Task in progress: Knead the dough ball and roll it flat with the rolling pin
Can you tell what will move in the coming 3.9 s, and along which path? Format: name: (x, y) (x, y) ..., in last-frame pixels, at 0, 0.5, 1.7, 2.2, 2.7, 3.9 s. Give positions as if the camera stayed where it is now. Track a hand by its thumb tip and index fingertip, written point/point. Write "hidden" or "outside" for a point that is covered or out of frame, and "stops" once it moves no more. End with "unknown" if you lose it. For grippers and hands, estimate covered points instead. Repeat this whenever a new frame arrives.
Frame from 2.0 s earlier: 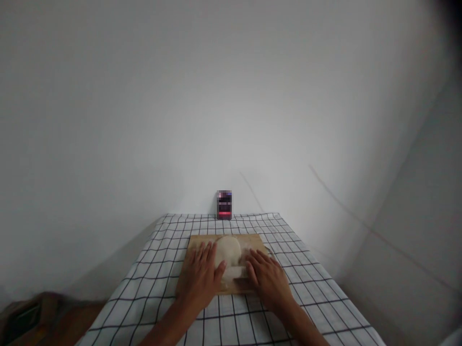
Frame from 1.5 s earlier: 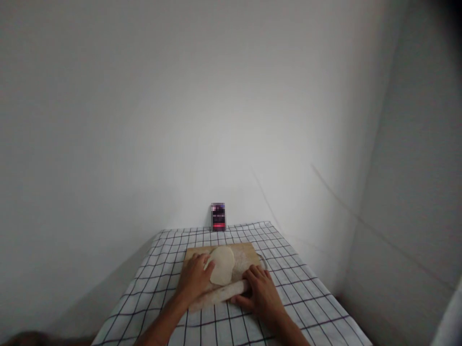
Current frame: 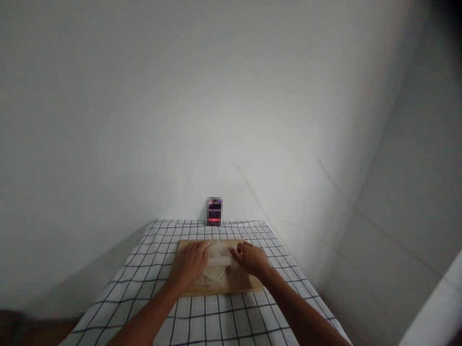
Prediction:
wooden rolling pin: (219, 260) (218, 260) (221, 261) (222, 271) (220, 262) (220, 263)
left hand: (207, 250)/(211, 245) (210, 248)/(211, 241) (209, 252)/(210, 244) (212, 264)/(211, 249) (209, 252)/(209, 244) (211, 255)/(211, 248)
right hand: (231, 248)/(238, 255) (233, 245)/(231, 245) (232, 247)/(228, 244) (236, 261)/(232, 255) (229, 245)/(229, 243) (231, 244)/(231, 240)

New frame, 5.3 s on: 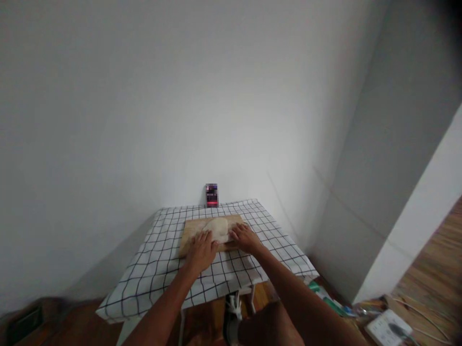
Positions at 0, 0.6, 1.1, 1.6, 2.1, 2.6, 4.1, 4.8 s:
wooden rolling pin: (222, 239) (221, 234) (219, 237) (216, 248) (216, 237) (212, 239) (216, 233) (216, 237)
left hand: (215, 242)/(212, 233) (214, 230)/(213, 227) (213, 224)/(213, 223) (222, 236)/(218, 226) (218, 223)/(217, 219) (214, 220)/(215, 215) (205, 222)/(207, 221) (207, 223)/(207, 221)
right hand: (232, 237)/(228, 233) (229, 227)/(230, 229) (231, 230)/(234, 237) (228, 233)/(233, 240) (224, 231)/(232, 236) (224, 242)/(225, 237) (224, 219)/(224, 222) (228, 228)/(225, 229)

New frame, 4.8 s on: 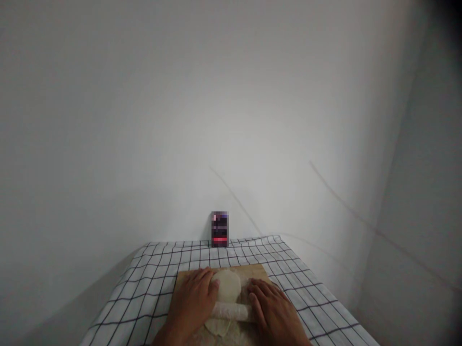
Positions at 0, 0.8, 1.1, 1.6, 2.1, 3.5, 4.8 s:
wooden rolling pin: (230, 311) (229, 302) (229, 307) (223, 293) (226, 299) stops
right hand: (252, 295)/(245, 295) (246, 283)/(240, 281) (249, 300)/(245, 299) (235, 267)/(241, 280) (242, 280)/(235, 276) (238, 272)/(235, 275) (243, 280)/(238, 278)

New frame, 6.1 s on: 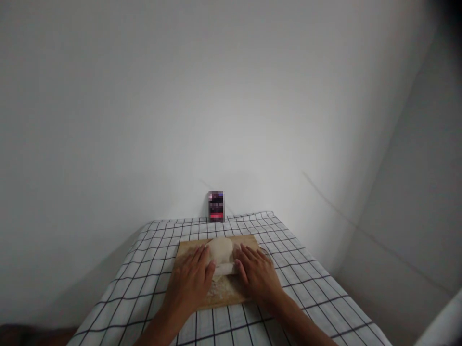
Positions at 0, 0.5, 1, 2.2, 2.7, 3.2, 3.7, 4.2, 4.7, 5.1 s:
wooden rolling pin: (223, 269) (219, 257) (224, 260) (224, 262) (224, 258) (226, 264) (224, 262) (222, 262) (222, 269) (222, 263)
left hand: (212, 263)/(211, 250) (208, 247)/(208, 241) (212, 252)/(210, 241) (214, 251)/(211, 243) (214, 247)/(210, 239) (216, 256)/(211, 243) (214, 252)/(212, 242) (212, 254)/(211, 241) (214, 268)/(213, 250) (212, 255)/(211, 242)
right hand: (237, 259)/(234, 252) (228, 237)/(229, 243) (234, 245)/(232, 246) (234, 248)/(233, 246) (233, 241)/(232, 242) (235, 252)/(231, 244) (234, 248)/(232, 244) (232, 250)/(231, 242) (233, 262)/(232, 247) (231, 251)/(231, 244)

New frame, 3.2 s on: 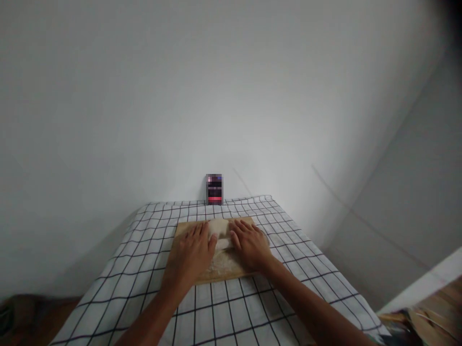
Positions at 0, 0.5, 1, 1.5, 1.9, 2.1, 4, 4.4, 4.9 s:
wooden rolling pin: (222, 244) (221, 242) (219, 242) (219, 249) (219, 243) (219, 250) (216, 242) (214, 240) (217, 247)
left hand: (212, 236)/(208, 224) (210, 232)/(209, 224) (209, 235)/(208, 223) (211, 248)/(210, 231) (209, 236)/(208, 224) (212, 249)/(209, 232) (232, 277)/(229, 258) (203, 223)/(201, 220) (197, 238)/(202, 231)
right hand: (231, 233)/(228, 226) (231, 229)/(228, 226) (229, 231)/(228, 223) (230, 242)/(229, 228) (228, 232)/(228, 225) (230, 244)/(231, 229) (227, 229)/(225, 228) (228, 227)/(226, 227) (236, 237)/(231, 232)

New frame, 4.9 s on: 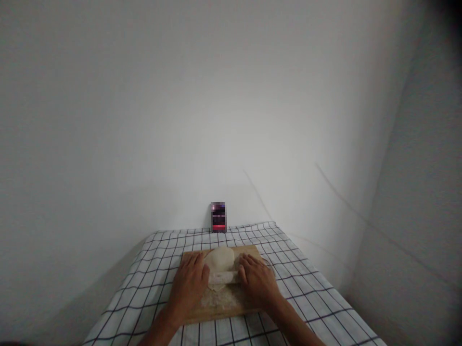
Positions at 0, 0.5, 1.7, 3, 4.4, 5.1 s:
wooden rolling pin: (223, 278) (222, 269) (220, 269) (225, 281) (220, 277) (222, 267)
left hand: (204, 267)/(208, 260) (207, 257)/(210, 255) (204, 259)/(207, 254) (208, 280)/(209, 265) (205, 268)/(208, 256) (206, 262)/(208, 253)
right hand: (241, 267)/(237, 261) (238, 252)/(233, 251) (230, 250)/(229, 249) (242, 267)/(240, 269) (236, 263)/(238, 267) (233, 244)/(230, 243)

